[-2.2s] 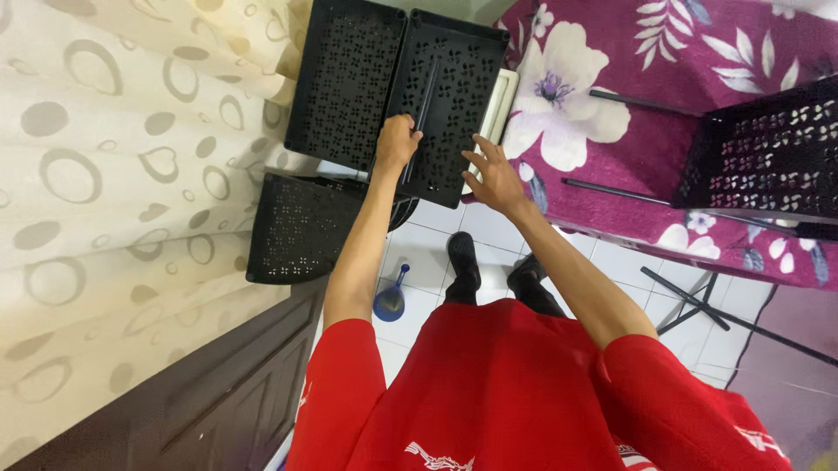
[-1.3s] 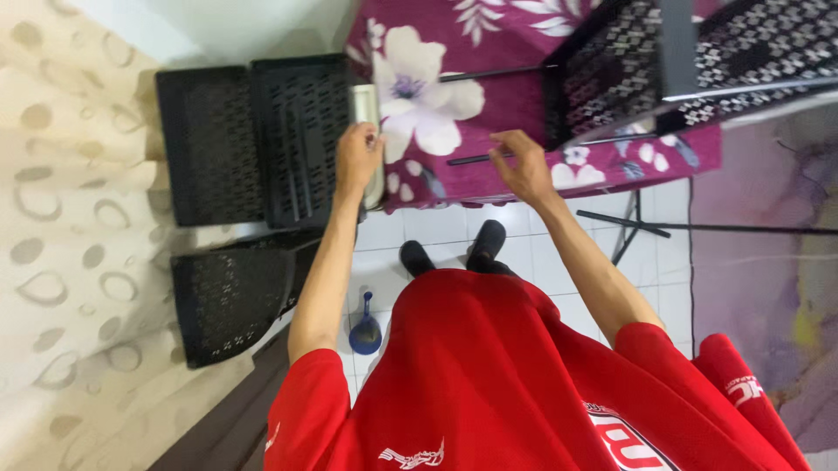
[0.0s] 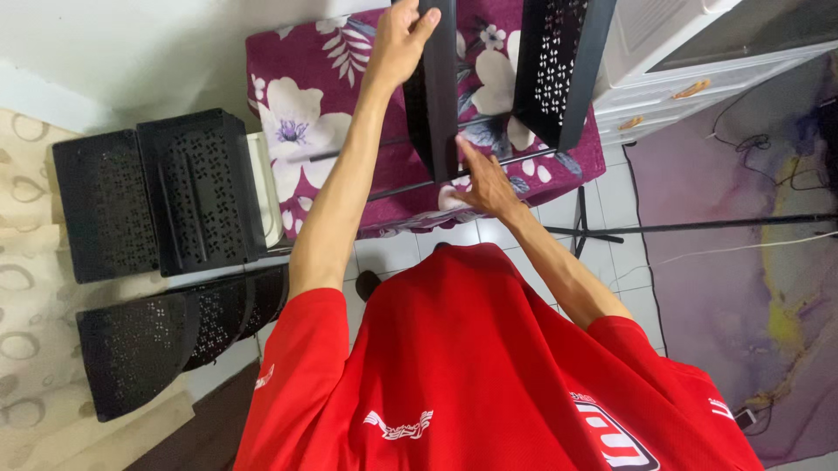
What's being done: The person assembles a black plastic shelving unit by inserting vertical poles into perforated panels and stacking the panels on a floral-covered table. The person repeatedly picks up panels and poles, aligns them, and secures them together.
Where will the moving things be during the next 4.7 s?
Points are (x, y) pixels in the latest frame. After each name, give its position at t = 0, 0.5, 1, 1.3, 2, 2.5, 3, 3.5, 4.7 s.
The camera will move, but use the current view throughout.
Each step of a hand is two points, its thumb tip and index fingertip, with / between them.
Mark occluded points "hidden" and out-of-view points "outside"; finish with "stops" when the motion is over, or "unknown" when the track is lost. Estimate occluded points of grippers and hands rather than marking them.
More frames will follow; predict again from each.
black perforated tray with corner poles: (560, 65) (538, 74) (543, 67) (544, 74) (548, 84) (534, 64) stops
thin black pole: (390, 192) (349, 171) (355, 152) (360, 156) (343, 165) (374, 138) (353, 124) (198, 207) (147, 213)
thin black pole: (338, 153) (353, 165) (367, 176) (363, 176) (357, 182) (369, 180) stops
left hand: (439, 10)/(415, 34) (408, 28)/(408, 12) (417, 109)/(419, 94) (422, 151)/(419, 141) (412, 152)/(400, 145) (379, 95)/(387, 80) (366, 160)/(361, 150) (232, 225)/(225, 222) (195, 221)/(186, 217)
right hand: (450, 195)/(457, 137) (435, 170)/(421, 136) (438, 159)/(422, 121) (438, 159)/(434, 118) (439, 163)/(447, 122) (393, 179)/(394, 168) (371, 175)/(371, 171) (273, 236)/(274, 227) (238, 245)/(242, 224)

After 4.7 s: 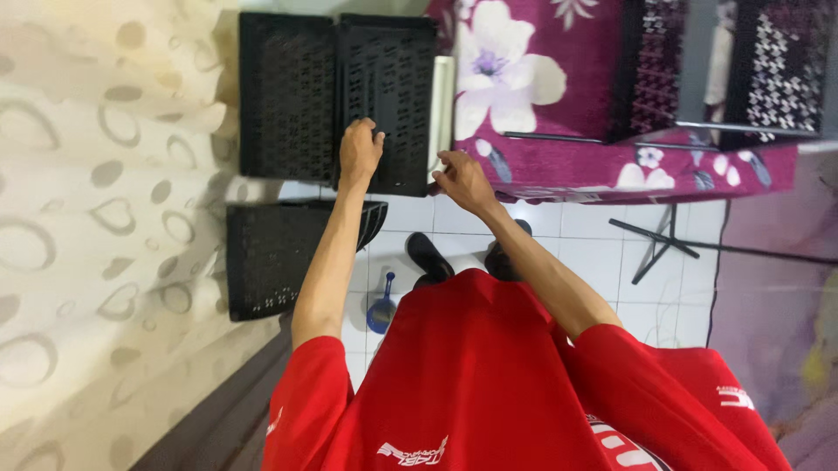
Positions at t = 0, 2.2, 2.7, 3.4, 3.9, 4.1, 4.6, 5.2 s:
black perforated shelf tray: (661, 65) (708, 52) (693, 65) (682, 65) stops
black perforated tray with corner poles: (779, 72) outside (825, 87) (783, 102) stops
thin black pole: (371, 111) (459, 128) (459, 128) (459, 128) hidden hidden hidden hidden
thin black pole: (555, 137) (620, 92) (622, 85) (740, 86) (527, 137) (458, 184) (365, 133) (357, 127)
left hand: (383, 132)/(374, 125) (770, 121)/(767, 107) (768, 111)/(755, 96) outside/(833, 50) (550, 190)/(539, 167) (474, 209)/(470, 197) (373, 138)/(362, 143) (363, 136)/(350, 132)

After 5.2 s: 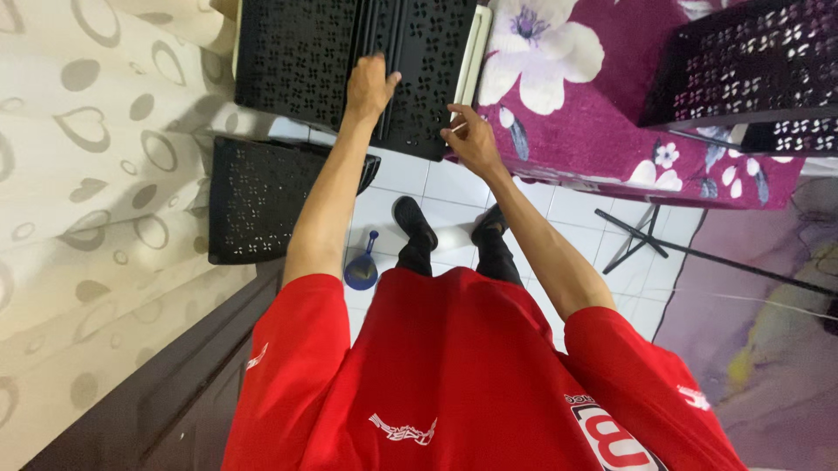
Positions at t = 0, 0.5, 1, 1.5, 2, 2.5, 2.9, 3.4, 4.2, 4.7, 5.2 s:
black perforated shelf tray: (740, 65) (740, 65) (740, 65) (777, 25) (734, 48) outside outside outside outside (745, 16) (705, 41)
black perforated tray with corner poles: (792, 136) (792, 136) (792, 136) outside (829, 108) (690, 139) (635, 153) (659, 115) (728, 108) (824, 97) (783, 112)
left hand: (397, 75)/(382, 66) (433, 79)/(421, 65) (671, 96)/(672, 61) outside outside outside outside outside (810, 80)/outside outside outside
right hand: (443, 133)/(450, 109) (479, 131)/(480, 112) (705, 135)/(726, 113) outside outside outside outside outside outside outside outside

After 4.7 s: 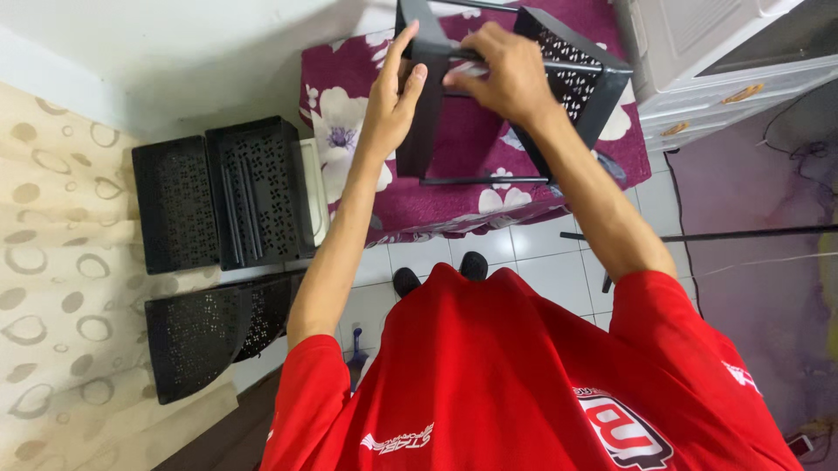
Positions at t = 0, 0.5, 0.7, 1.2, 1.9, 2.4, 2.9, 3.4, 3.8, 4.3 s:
black perforated shelf tray: (422, 85) (410, 110) (408, 122) (396, 122) (400, 125) (380, 97) (385, 96) (391, 106) (386, 99) (383, 102)
black perforated tray with corner poles: (574, 85) (551, 108) (555, 106) (528, 120) (525, 126) (536, 76) (540, 76) (537, 86) stops
thin black pole: hidden hidden hidden hidden hidden (448, 23) (481, 101) (487, 135) (485, 142) (492, 151)
left hand: (424, 69)/(412, 25) (419, 118)/(412, 97) (413, 125)/(405, 111) (398, 142)/(381, 125) (416, 121)/(385, 99) (401, 90)/(347, 64) (413, 129)/(386, 110) (391, 121)/(386, 128) (391, 120)/(386, 129) (381, 120)/(375, 131)
right hand: (446, 80)/(464, 44) (433, 133)/(461, 114) (432, 135)/(474, 129) (427, 200)/(429, 188) (514, 115)/(559, 83) (532, 107)/(567, 75) (519, 137)/(562, 116) (480, 167)/(494, 152) (414, 165)/(429, 147) (412, 183)/(450, 171)

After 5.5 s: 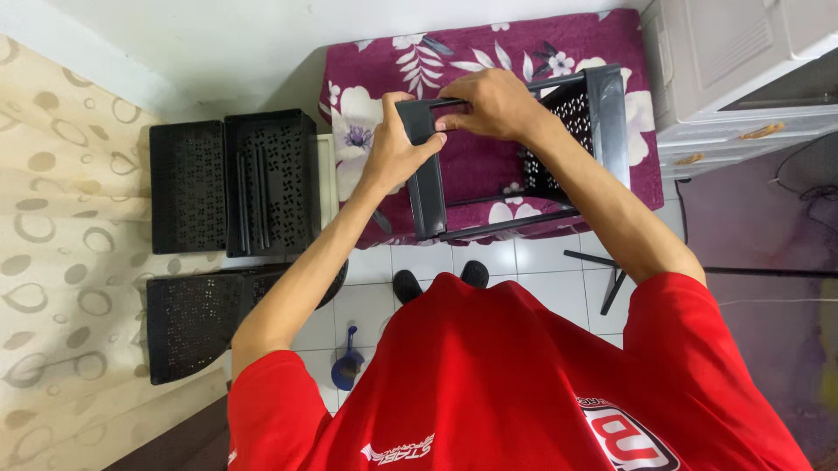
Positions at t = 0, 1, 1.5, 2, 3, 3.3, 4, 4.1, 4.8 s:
black perforated shelf tray: (423, 170) (417, 98) (413, 114) (387, 77) (370, 118) (377, 126) (339, 144) (314, 160) (256, 192)
black perforated tray with corner poles: (579, 137) (580, 116) (595, 125) (542, 136) (480, 116) (469, 123) stops
thin black pole: (513, 224) (499, 220) (509, 219) (489, 162) (466, 181) stops
left hand: (442, 137)/(408, 99) (434, 109)/(425, 92) (420, 80)/(419, 84) (417, 86)/(411, 87) (423, 164)/(419, 164) (430, 181)/(427, 180) (326, 185)/(295, 168) (263, 193)/(230, 183) (204, 241)/(202, 245)
right hand: (441, 128)/(446, 100) (441, 128)/(485, 113) (458, 107)/(508, 104) (587, 33)/(588, 47) (557, 148)/(554, 146) (545, 159)/(555, 152) (385, 138)/(390, 83) (367, 148)/(371, 92) (305, 216)/(304, 175)

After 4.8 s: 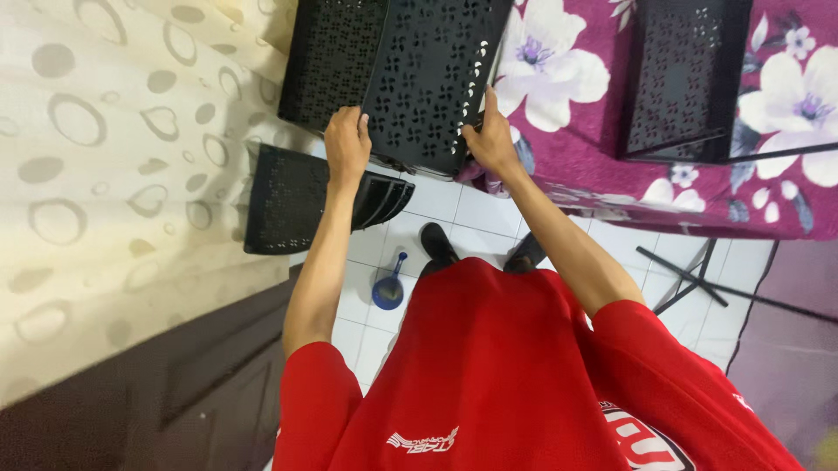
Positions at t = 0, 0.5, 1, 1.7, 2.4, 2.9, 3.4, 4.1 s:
black perforated shelf tray: (429, 79) (416, 90) (410, 92) (421, 68) stops
black perforated tray with corner poles: (683, 76) (683, 76) (683, 76) (683, 76) (714, 91) (739, 110) (740, 107) (706, 105)
thin black pole: (670, 145) (670, 145) (670, 145) (670, 145) (671, 148) (730, 112) (711, 129) (681, 130)
left hand: (364, 114)/(359, 117) (358, 118)/(355, 121) (356, 122)/(352, 123) (425, 97)/(415, 78) (649, 163)/(657, 144) (698, 147)/(693, 135) (691, 152)/(684, 143) (670, 152)/(665, 142)
right hand: (469, 126)/(490, 79) (454, 126)/(469, 83) (444, 126)/(463, 87) (534, 152)/(539, 140) (742, 177)/(772, 165) (799, 159)/(794, 163) (779, 164)/(788, 167) (656, 166)/(655, 163)

